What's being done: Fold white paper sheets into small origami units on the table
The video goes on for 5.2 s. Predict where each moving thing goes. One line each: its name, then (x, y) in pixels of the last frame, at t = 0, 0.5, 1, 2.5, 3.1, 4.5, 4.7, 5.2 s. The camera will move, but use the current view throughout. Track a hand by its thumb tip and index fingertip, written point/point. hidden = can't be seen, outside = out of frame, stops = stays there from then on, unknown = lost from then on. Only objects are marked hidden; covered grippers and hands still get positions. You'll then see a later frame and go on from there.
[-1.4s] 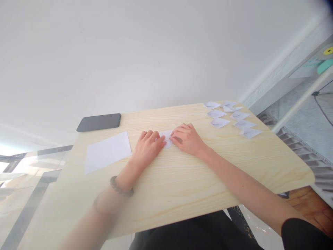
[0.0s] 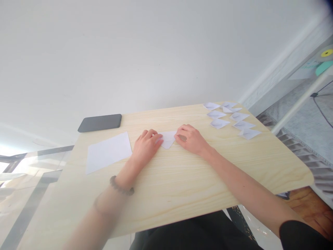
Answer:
right hand: (177, 137)/(175, 139) (172, 142)/(173, 139) (173, 140)/(173, 139) (175, 137)/(176, 132) (178, 141)/(171, 129) (178, 137)/(174, 137) (177, 140)/(175, 139) (178, 134)/(173, 132)

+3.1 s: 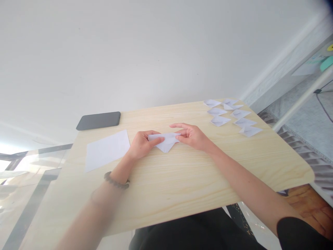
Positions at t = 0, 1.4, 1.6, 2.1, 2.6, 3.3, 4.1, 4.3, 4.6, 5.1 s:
folded white origami paper: (166, 141) (167, 133) stops
left hand: (164, 139)/(162, 140) (156, 137)/(160, 135) (158, 141)/(163, 139) (157, 136)/(160, 135) (157, 134)/(159, 133) (159, 134)/(161, 132) (156, 135)/(165, 133) (155, 137)/(168, 136) (156, 137)/(168, 137) (152, 138)/(159, 140)
right hand: (178, 138)/(170, 126) (178, 135)/(174, 134) (176, 138)/(175, 137) (177, 132)/(172, 130) (177, 132)/(170, 131) (174, 133)/(170, 132) stops

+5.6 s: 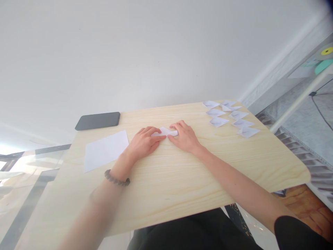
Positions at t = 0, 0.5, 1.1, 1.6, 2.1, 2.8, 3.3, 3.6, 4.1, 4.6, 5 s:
left hand: (158, 141)/(166, 138) (158, 140)/(164, 138) (160, 139)/(161, 137) (161, 138)/(162, 137) (160, 138)/(162, 139) (152, 136)/(154, 135) (161, 139)/(162, 138) (159, 138)/(160, 138) (157, 138)/(159, 138) (159, 137)/(161, 125) (159, 137)/(161, 135)
right hand: (170, 136)/(170, 128) (180, 133)/(172, 121) (171, 139)/(168, 136) (169, 134)/(168, 135) (168, 137)/(165, 138) (180, 131)/(177, 132) (173, 136)/(174, 137) (175, 137)/(178, 137) (174, 132)/(173, 129) (170, 136)/(174, 135) (172, 135)/(171, 135)

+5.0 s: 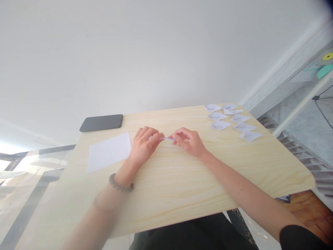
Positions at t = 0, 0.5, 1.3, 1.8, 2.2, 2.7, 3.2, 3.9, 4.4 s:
folded white origami paper: (165, 138) (168, 136) (162, 140) (163, 142) (168, 133) (165, 133) (160, 141) (151, 151) (155, 152)
left hand: (162, 139)/(163, 138) (163, 139)/(163, 139) (165, 141)/(166, 138) (164, 146)/(166, 142) (160, 142)/(160, 140) (159, 139)/(157, 135) (163, 142)/(163, 141) (163, 143)/(162, 149) (165, 145)/(164, 148)
right hand: (175, 138)/(174, 138) (177, 131)/(176, 135) (173, 139)/(169, 136) (172, 141)/(173, 143) (180, 132)/(177, 131) (177, 133)/(176, 132) (173, 138)/(172, 138) (169, 148)/(166, 148) (169, 147)/(169, 146)

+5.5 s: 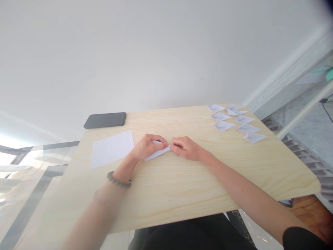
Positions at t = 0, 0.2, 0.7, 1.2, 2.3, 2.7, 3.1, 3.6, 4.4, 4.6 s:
folded white origami paper: (158, 150) (159, 150) (159, 150) (159, 150) (174, 135) (174, 136) (174, 138) (176, 135) (175, 138) (175, 139)
left hand: (169, 145)/(167, 148) (168, 145)/(168, 148) (168, 145)/(168, 147) (169, 144)/(168, 147) (165, 138)/(163, 135) (165, 136)/(165, 135) (165, 136)/(165, 136) (165, 138)/(168, 136) (168, 142)/(169, 140) (168, 141)/(168, 141)
right hand: (173, 148)/(174, 152) (175, 149)/(174, 153) (175, 147)/(174, 153) (174, 146)/(175, 150) (178, 139)/(180, 137) (177, 140)/(177, 136) (177, 142)/(175, 139) (178, 139)/(176, 135) (176, 141)/(173, 137) (175, 142)/(173, 138)

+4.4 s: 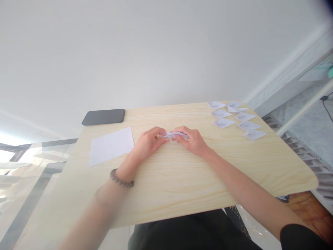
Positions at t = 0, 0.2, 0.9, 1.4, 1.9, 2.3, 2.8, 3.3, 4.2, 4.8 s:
folded white origami paper: (174, 135) (174, 136) (175, 135) (174, 132) (173, 132) (174, 134) (170, 128) (169, 130) (165, 135) (168, 131)
left hand: (167, 139)/(168, 137) (167, 138)/(167, 138) (167, 137)/(166, 138) (167, 134)/(163, 135) (165, 133)/(164, 134) (167, 136)/(166, 138) (164, 133)/(162, 133) (166, 134)/(165, 135) (169, 137)/(168, 143) (168, 135)/(169, 142)
right hand: (175, 138)/(172, 134) (174, 138)/(172, 135) (174, 138)/(173, 134) (173, 134)/(172, 132) (174, 133)/(173, 133) (174, 134)/(171, 134) (179, 126)/(174, 132) (178, 127)/(173, 133) (174, 134)/(172, 140) (177, 129)/(175, 137)

